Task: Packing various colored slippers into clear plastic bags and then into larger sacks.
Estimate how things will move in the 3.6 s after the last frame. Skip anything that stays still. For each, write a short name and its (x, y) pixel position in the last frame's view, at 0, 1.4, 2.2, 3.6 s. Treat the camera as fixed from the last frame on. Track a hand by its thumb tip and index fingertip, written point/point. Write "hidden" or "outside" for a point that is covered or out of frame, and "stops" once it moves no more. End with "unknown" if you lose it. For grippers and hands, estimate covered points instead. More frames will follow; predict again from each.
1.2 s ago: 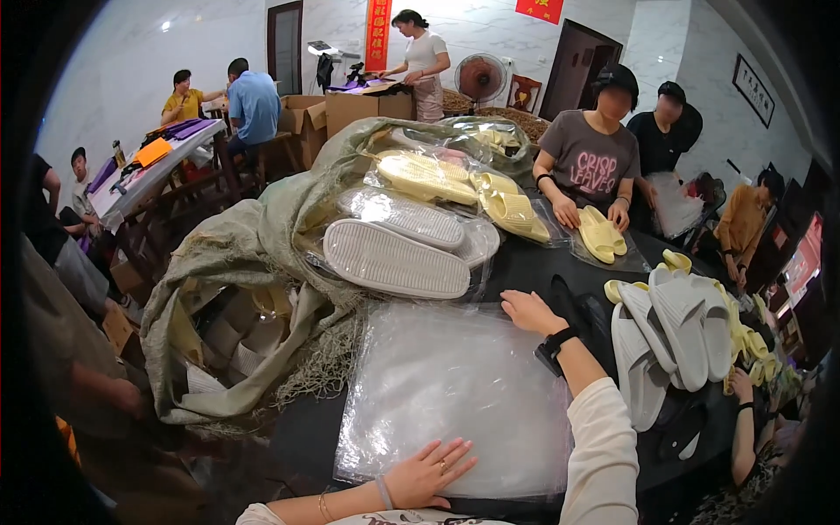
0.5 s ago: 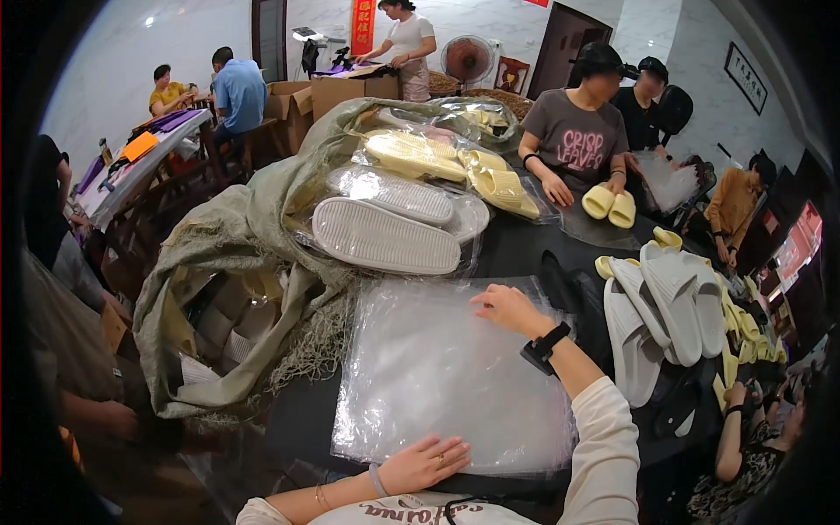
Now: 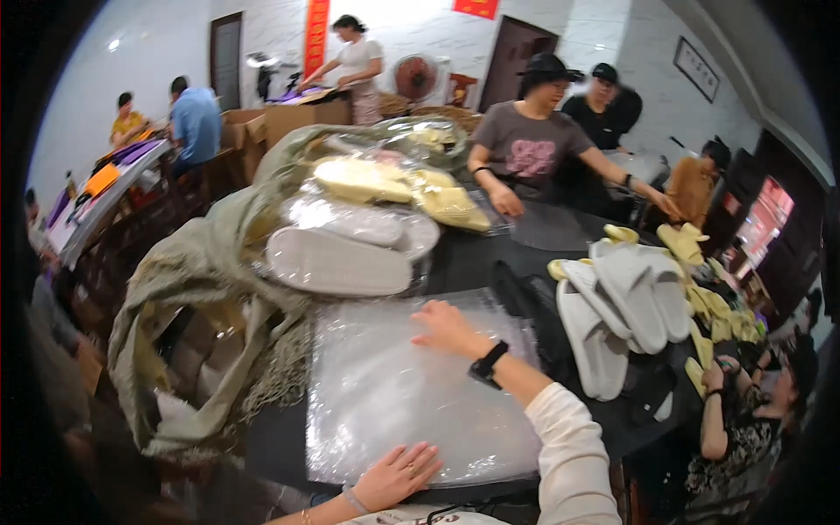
stack of clear plastic bags: (417, 390) (424, 413) (436, 152) (535, 149)
left hand: (424, 484)/(441, 460) (350, 413)/(316, 409) (405, 86)/(400, 95) (516, 119)/(517, 129)
right hand: (415, 341)/(420, 324) (452, 372)/(455, 334) (576, 248)/(575, 235) (568, 390)/(560, 388)

